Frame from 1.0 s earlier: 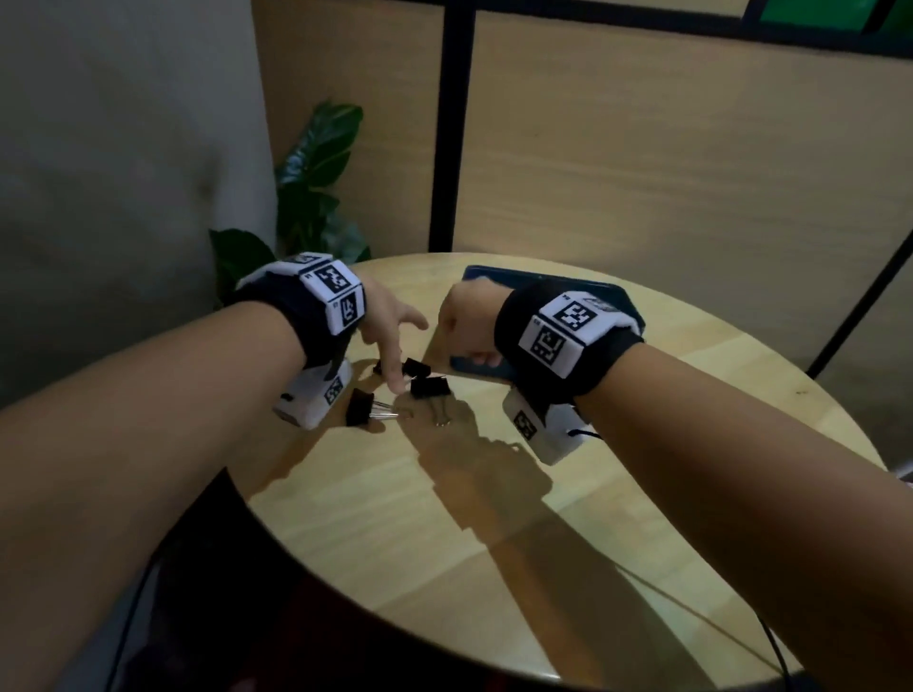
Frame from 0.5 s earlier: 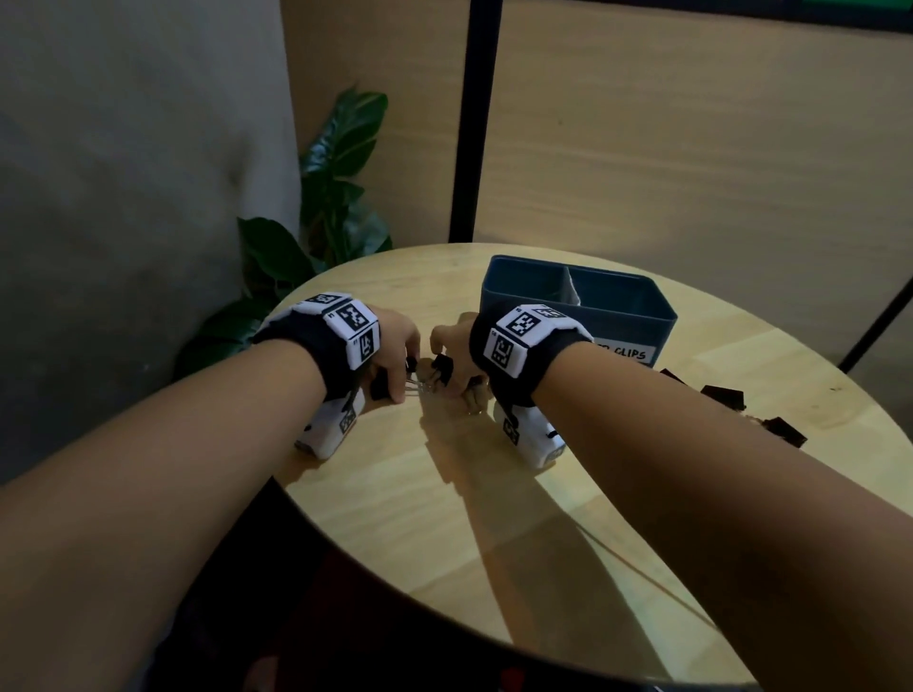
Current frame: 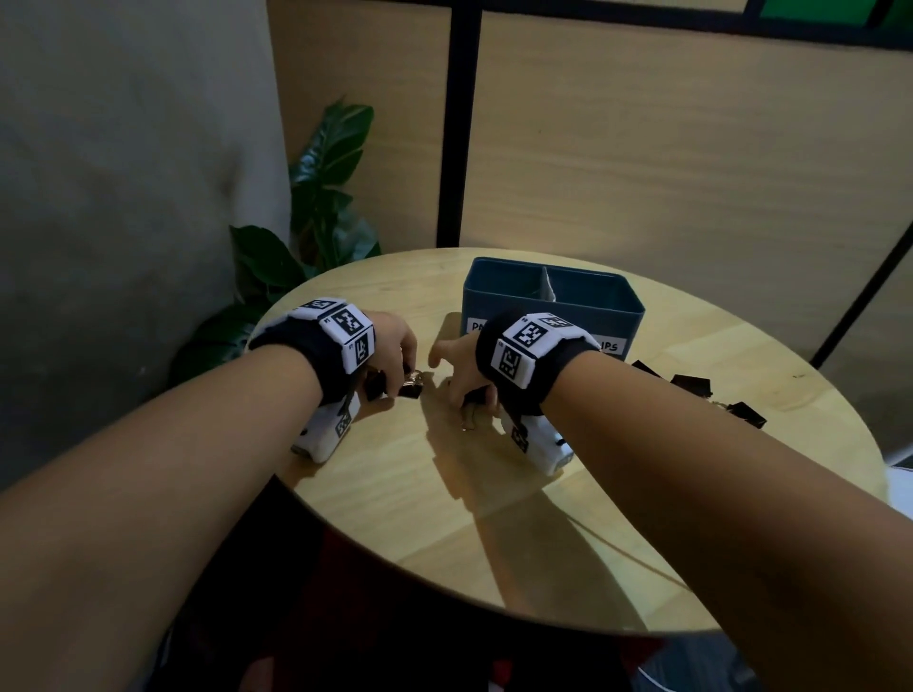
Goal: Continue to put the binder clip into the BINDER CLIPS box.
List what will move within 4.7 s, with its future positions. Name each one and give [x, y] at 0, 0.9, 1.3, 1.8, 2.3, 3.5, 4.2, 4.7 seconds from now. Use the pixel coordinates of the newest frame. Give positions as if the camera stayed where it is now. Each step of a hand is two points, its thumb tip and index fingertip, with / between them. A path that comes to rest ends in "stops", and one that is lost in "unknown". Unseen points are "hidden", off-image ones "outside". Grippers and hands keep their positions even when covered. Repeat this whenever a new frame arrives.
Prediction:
black binder clip: [375, 382] [425, 373] [561, 264] hidden hidden hidden hidden hidden
black binder clip: [475, 397] [512, 391] hidden hidden hidden hidden hidden hidden
black binder clip: [409, 390] [482, 366] [597, 251] hidden hidden hidden hidden hidden
black binder clip: hidden [455, 350] [576, 233] hidden hidden hidden hidden hidden
black binder clip: hidden hidden [572, 398] [572, 398] [572, 398] [575, 363] [594, 266] hidden
black binder clip: hidden hidden [630, 398] [630, 398] [630, 398] [629, 325] [618, 275] hidden
left hand: [396, 395]/[408, 372] [444, 383]/[459, 357] [583, 263]/[580, 238] [605, 292]/[605, 263] [568, 399]/[578, 357] [571, 380]/[589, 361] [594, 286]/[601, 260] [695, 445]/[691, 381]
right hand: [452, 396]/[438, 357] [483, 381]/[486, 370] [585, 267]/[597, 251] [618, 289]/[620, 291] [636, 378]/[637, 355] [615, 353]/[608, 329] [628, 282]/[595, 270] [713, 420]/[722, 379]

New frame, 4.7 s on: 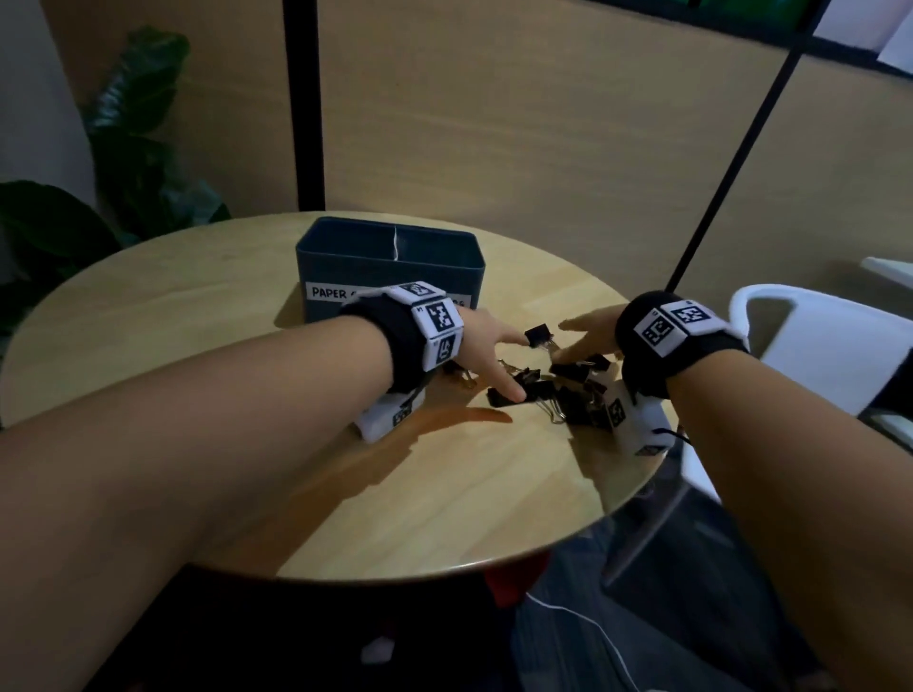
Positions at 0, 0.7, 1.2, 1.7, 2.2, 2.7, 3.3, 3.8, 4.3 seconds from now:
black binder clip: [455, 370] [406, 364] [418, 237] hidden hidden hidden hidden hidden hidden
black binder clip: [502, 395] [442, 362] [443, 227] hidden hidden hidden hidden hidden hidden
black binder clip: [571, 371] [488, 304] [469, 218] hidden hidden hidden hidden hidden hidden
black binder clip: hidden hidden [403, 375] [403, 375] [420, 372] [476, 388] [467, 398] [423, 398] hidden
black binder clip: [538, 335] [538, 335] [538, 335] [538, 335] [549, 335] [560, 335] [561, 396] [532, 389] [530, 287]
black binder clip: hidden [486, 380] [486, 380] [486, 380] [486, 380] [486, 380] [505, 403] [451, 390] [452, 240]
black binder clip: hidden [510, 385] [510, 385] [510, 385] [510, 385] [510, 385] [505, 379] [501, 373] [510, 255]
left hand: [525, 390]/[527, 331] [437, 363]/[445, 348] [441, 221]/[433, 215] [447, 242]/[445, 232] [426, 391]/[417, 365] [503, 379]/[485, 372] [490, 403]/[499, 374] [435, 399]/[446, 380] [447, 262]/[456, 251]
right hand: [549, 365]/[561, 328] [486, 329]/[474, 305] [456, 235]/[461, 214] [496, 231]/[484, 232] [484, 360]/[481, 350] [564, 324]/[561, 319] [523, 398]/[532, 385] [505, 398]/[492, 363] [500, 286]/[494, 264]

